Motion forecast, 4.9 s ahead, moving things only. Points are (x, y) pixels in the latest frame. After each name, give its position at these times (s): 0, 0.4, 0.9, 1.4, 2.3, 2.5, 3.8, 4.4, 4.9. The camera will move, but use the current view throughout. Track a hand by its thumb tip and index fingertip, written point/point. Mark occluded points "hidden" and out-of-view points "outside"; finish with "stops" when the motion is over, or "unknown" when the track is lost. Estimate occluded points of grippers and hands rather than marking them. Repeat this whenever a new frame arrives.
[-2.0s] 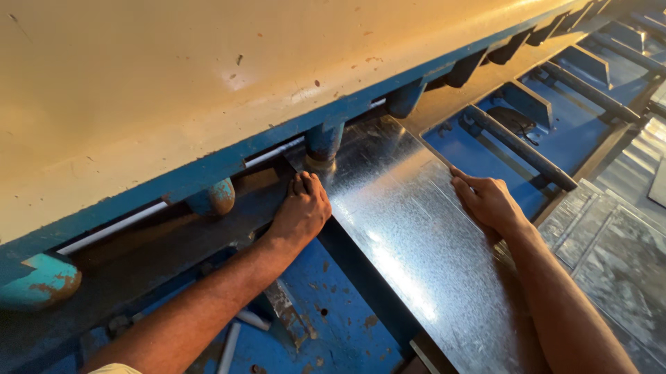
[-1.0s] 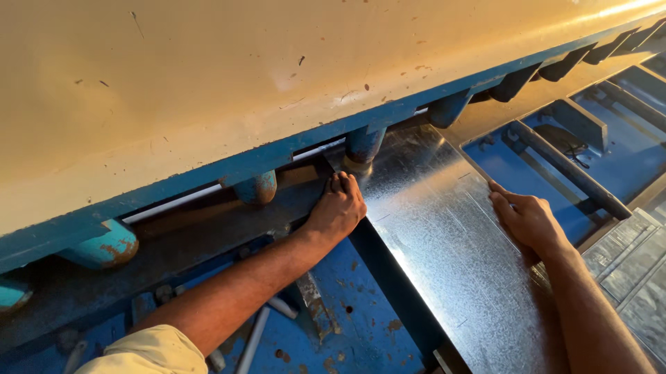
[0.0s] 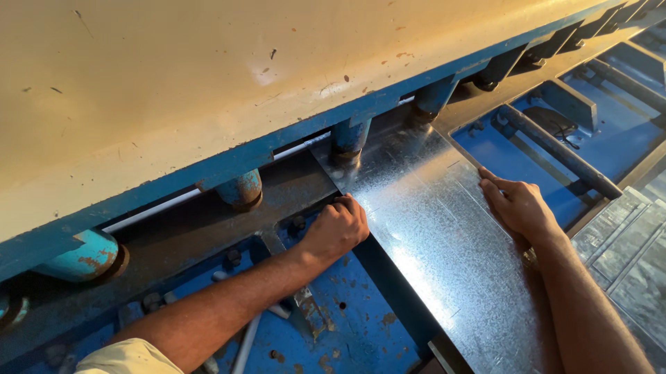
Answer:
shiny galvanized metal sheet: (450, 249) (448, 251) (461, 257) (458, 253) (450, 251) (450, 248) (454, 252) (452, 250) (451, 246)
left hand: (349, 206)/(346, 197) (346, 199)/(343, 201) (349, 208)/(347, 203) (363, 222)/(363, 220) (337, 188)/(338, 181) (337, 186)/(337, 178) (339, 185)/(336, 179) (339, 188)/(335, 180) (339, 192)/(335, 180)
right hand: (483, 185)/(481, 176) (483, 184)/(481, 175) (508, 201)/(532, 165) (485, 199)/(517, 156) (482, 185)/(485, 169) stops

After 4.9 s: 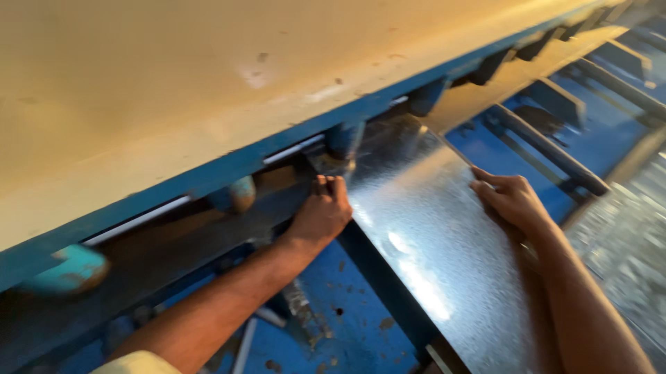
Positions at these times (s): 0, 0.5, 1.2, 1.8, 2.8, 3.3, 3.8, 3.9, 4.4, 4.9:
left hand: (332, 196)/(328, 183) (332, 193)/(330, 183) (342, 210)/(337, 222) (345, 215)/(341, 210) (347, 204)/(347, 198) (341, 205)/(342, 190) (340, 201)/(344, 183) stops
right hand: (475, 185)/(475, 170) (475, 187)/(475, 172) (470, 187)/(480, 161) (471, 187)/(485, 159) (478, 186)/(507, 151) (460, 183)/(482, 150) (460, 180)/(470, 161) (460, 180)/(469, 162) (459, 181)/(467, 168) (458, 180)/(465, 170)

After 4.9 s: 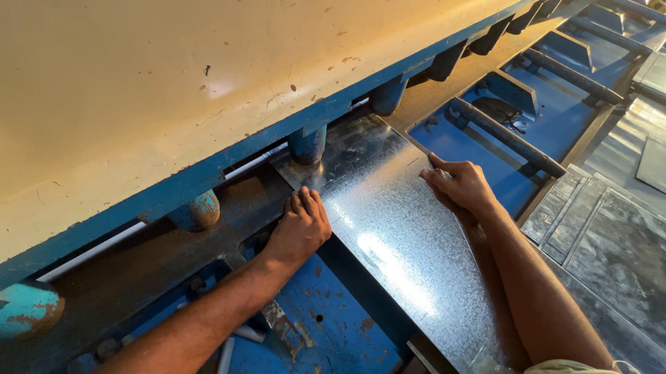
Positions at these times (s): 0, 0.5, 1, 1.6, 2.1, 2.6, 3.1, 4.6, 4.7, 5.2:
shiny galvanized metal sheet: (418, 249) (418, 249) (418, 249) (413, 239) (413, 241) (413, 240) (413, 238) (404, 218) (402, 219) (399, 215)

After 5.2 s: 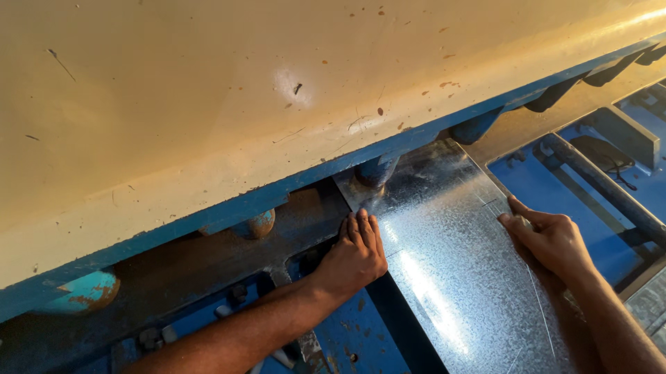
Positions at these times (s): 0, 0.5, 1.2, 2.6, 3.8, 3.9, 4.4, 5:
shiny galvanized metal sheet: (463, 266) (462, 270) (469, 285) (469, 306) (488, 314) (487, 313) (482, 303) (481, 298)
left hand: (362, 232)/(368, 214) (361, 232)/(369, 214) (361, 234)/(369, 216) (371, 241)/(371, 245) (401, 303)/(402, 297) (399, 295)/(396, 294) (395, 282)/(399, 272) (374, 247)/(377, 234)
right hand: (504, 221)/(511, 202) (504, 222)/(510, 202) (501, 222)/(506, 203) (507, 221)/(514, 207) (574, 326)/(592, 276) (568, 317)/(591, 266) (527, 268)/(547, 229) (513, 241)/(522, 217)

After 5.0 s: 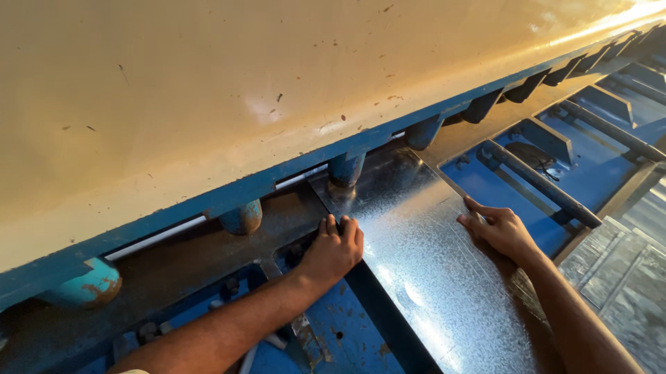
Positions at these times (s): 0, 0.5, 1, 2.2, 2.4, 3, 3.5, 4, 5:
right hand: (461, 218)/(467, 200) (459, 215)/(464, 198) (457, 214)/(464, 196) (455, 212)/(460, 195) (454, 212)/(460, 195) (454, 212)/(458, 194) (453, 212)/(459, 194) (452, 214)/(458, 194) (452, 214)/(465, 184)

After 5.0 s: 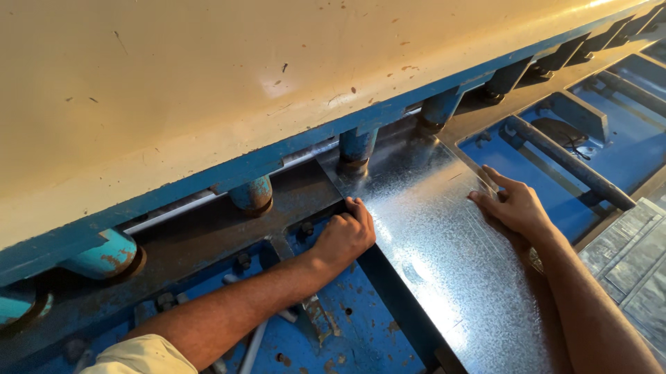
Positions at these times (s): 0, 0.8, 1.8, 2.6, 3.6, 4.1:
shiny galvanized metal sheet: (454, 255) (466, 271) (455, 254) (453, 254) (460, 261) (460, 261)
left hand: (351, 213)/(356, 200) (382, 256)/(388, 246) (353, 212)/(354, 203) (349, 205)/(351, 207) stops
right hand: (470, 197)/(486, 165) (536, 237)/(555, 193) (489, 211)/(497, 185) stops

